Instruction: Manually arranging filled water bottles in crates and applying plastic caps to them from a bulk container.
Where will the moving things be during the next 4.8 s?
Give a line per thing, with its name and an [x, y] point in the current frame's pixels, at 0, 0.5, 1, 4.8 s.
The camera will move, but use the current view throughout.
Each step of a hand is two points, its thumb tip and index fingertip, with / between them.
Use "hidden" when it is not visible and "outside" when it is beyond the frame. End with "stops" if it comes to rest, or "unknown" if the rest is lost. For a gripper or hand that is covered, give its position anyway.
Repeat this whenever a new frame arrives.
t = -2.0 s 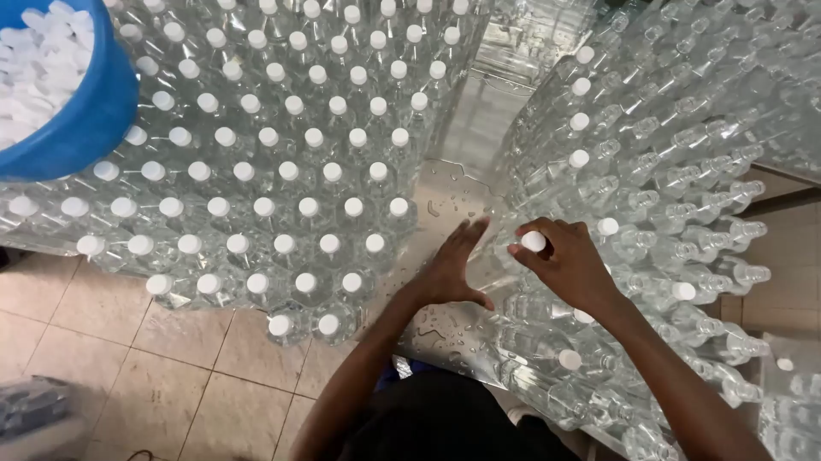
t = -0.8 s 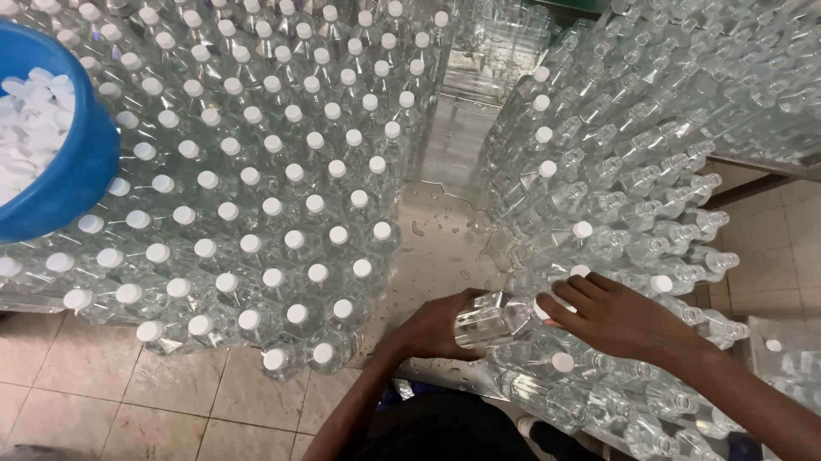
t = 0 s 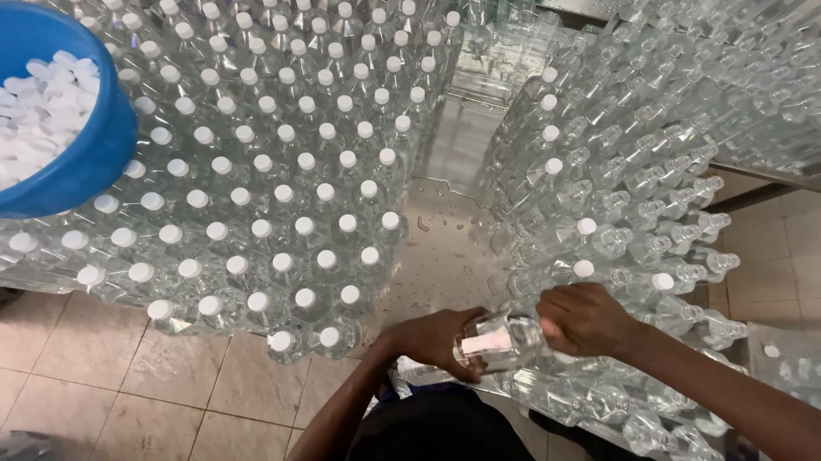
clear water bottle with white cap: [485, 347] [463, 290] [420, 223] [409, 202]
clear water bottle with white cap: [526, 195] [526, 195] [526, 195] [486, 313]
left hand: [479, 383]/[498, 329] [474, 315]/[454, 262] [460, 322]/[424, 278] [478, 345]/[491, 285]
right hand: [545, 324]/[551, 325] [499, 260]/[498, 258] [416, 189]/[428, 185] unknown

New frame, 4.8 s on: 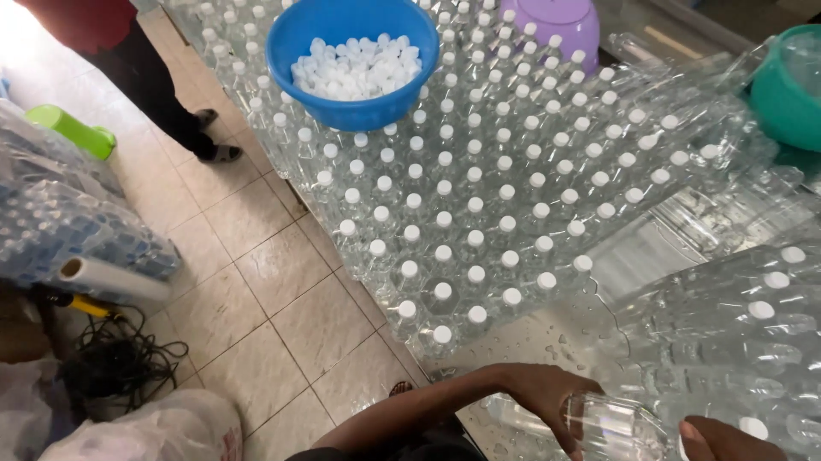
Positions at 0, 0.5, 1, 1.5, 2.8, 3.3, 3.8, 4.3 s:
clear water bottle with white cap: [597, 424] [565, 448] [592, 409] [617, 370] [601, 257] stops
clear water bottle with white cap: [712, 327] [712, 327] [712, 327] [712, 327] [664, 332] [665, 381] [576, 382] [571, 398]
left hand: [574, 445]/[606, 405] [538, 456]/outside [586, 428]/[614, 375] [607, 407]/[602, 332] [533, 417]/[536, 383] [660, 423]/[690, 345] [606, 382]/[595, 370] [592, 407]/[600, 393]

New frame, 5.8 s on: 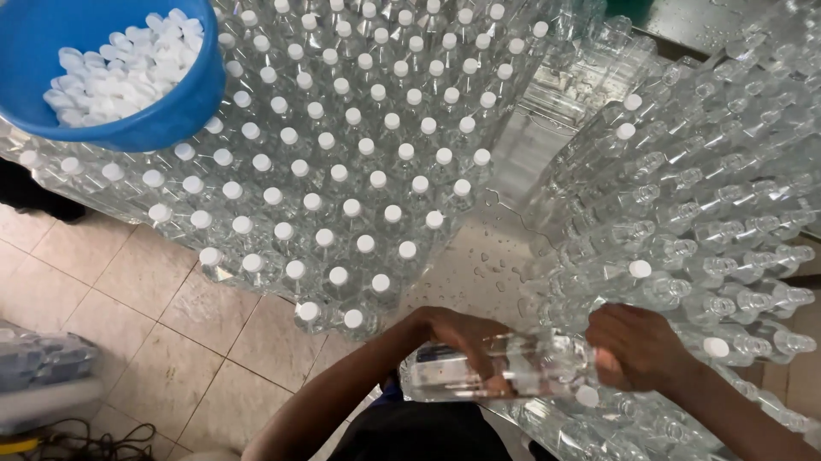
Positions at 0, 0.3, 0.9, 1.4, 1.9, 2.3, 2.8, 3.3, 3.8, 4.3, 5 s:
clear water bottle with white cap: [500, 366] [509, 293] [504, 183] [492, 158] [501, 149] stops
clear water bottle with white cap: [594, 160] [594, 160] [594, 160] [594, 160] [566, 184] [565, 235] [510, 284] [509, 297] [517, 318] [522, 335] [512, 355]
left hand: [494, 377]/[537, 348] [512, 324]/[535, 268] [470, 335]/[444, 293] [467, 351]/[449, 317] [480, 355]/[471, 326] [544, 303]/[528, 225] [521, 293]/[516, 278] [517, 315]/[517, 293] [516, 343]/[532, 315] [510, 360]/[538, 330] [497, 370]/[530, 358]
right hand: [597, 349]/[601, 347] [581, 277]/[590, 304] [512, 146]/[522, 148] [495, 125]/[508, 125] [576, 153]/[597, 151] [580, 220]/[588, 215] [551, 214]/[541, 219] [549, 241]/[539, 234] [584, 276]/[572, 262] [589, 284]/[633, 311] [609, 328]/[617, 334]

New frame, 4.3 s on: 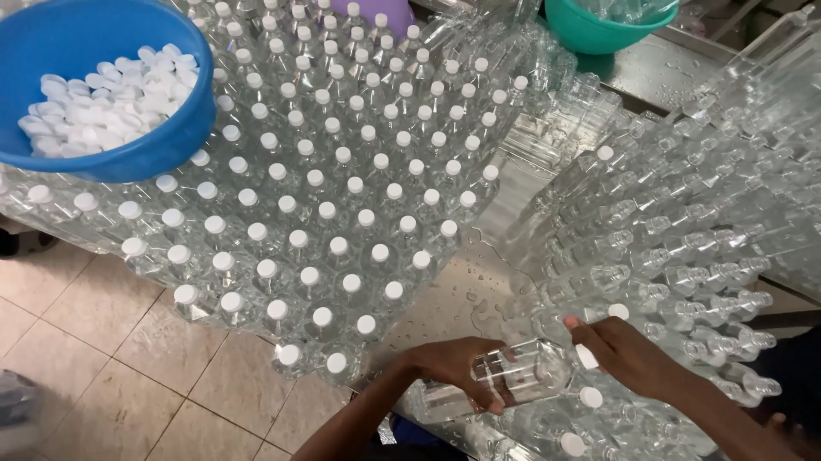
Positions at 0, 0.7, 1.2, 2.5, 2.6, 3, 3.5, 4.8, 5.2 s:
clear water bottle with white cap: [507, 378] [497, 399] [518, 313] [503, 165] stops
clear water bottle with white cap: [573, 184] [573, 184] [573, 184] [552, 206] [538, 220] [543, 263] [516, 332] [498, 410] [531, 374]
left hand: [494, 404]/[521, 372] [480, 414]/[513, 401] [522, 348]/[508, 286] [497, 383]/[480, 362] [482, 383]/[477, 354] [499, 319]/[491, 279] [491, 356]/[507, 333] [468, 416]/[504, 421] [520, 409]/[508, 365]
right hand: [570, 326]/[612, 354] [591, 372]/[597, 378] [567, 284]/[561, 288] [554, 180]/[568, 165] [540, 197]/[550, 178] [545, 235]/[561, 231] [553, 297]/[535, 274] [577, 398]/[585, 379] [583, 335]/[604, 360]

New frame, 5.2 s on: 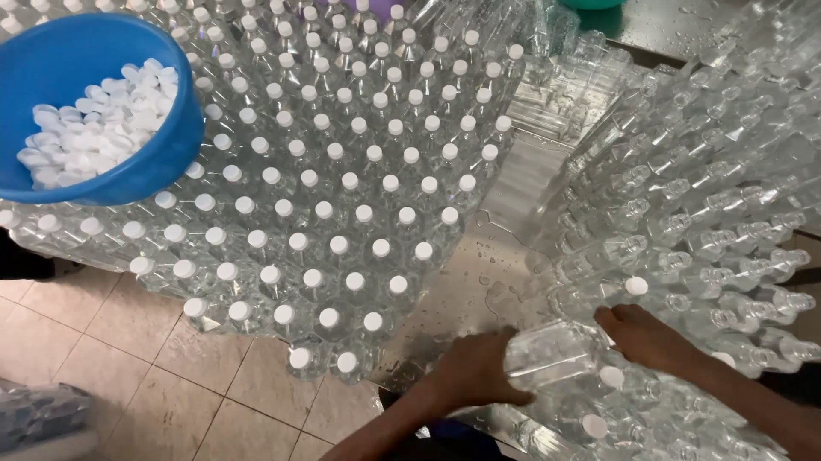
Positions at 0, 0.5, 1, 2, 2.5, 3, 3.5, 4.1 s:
clear water bottle with white cap: [539, 360] [531, 231] [501, 133] [508, 120] [512, 113] stops
clear water bottle with white cap: [564, 417] [564, 417] [564, 417] [564, 417] [522, 408] [481, 381] [474, 396] outside
left hand: [532, 395]/[519, 350] [521, 337]/[491, 273] [396, 420]/[390, 396] [501, 419]/[509, 388] [503, 451]/[533, 374] [484, 409]/[500, 369] [475, 421]/[498, 385] [439, 458]/[487, 403]
right hand: [597, 311]/[622, 334] [544, 198]/[554, 191] [506, 99]/[513, 102] [580, 425]/[593, 410] [540, 408]/[552, 403] [561, 358]/[566, 357] [569, 393]/[554, 367] outside

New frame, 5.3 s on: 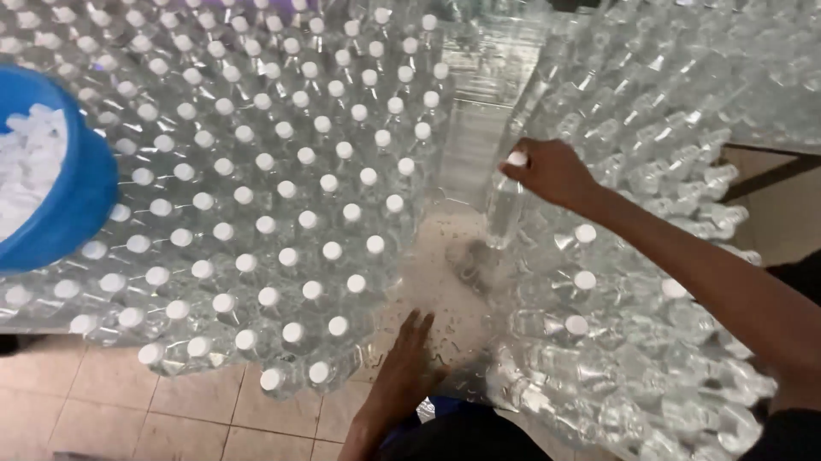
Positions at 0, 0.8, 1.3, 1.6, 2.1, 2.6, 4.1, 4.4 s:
clear water bottle with white cap: [504, 202] [458, 55] hidden hidden hidden hidden [496, 88] [496, 88]
clear water bottle with white cap: [544, 323] [544, 323] [544, 323] [544, 323] [544, 323] [523, 331] [470, 361] [451, 387]
left hand: [445, 371]/[431, 313] [413, 389]/[391, 358] [423, 363]/[411, 333] [441, 378]/[439, 347] [482, 405]/[490, 374] [477, 398]/[472, 347] [470, 372]/[477, 332] [439, 394]/[464, 346]
right hand: [499, 166]/[516, 165] [434, 63]/[414, 35] unknown

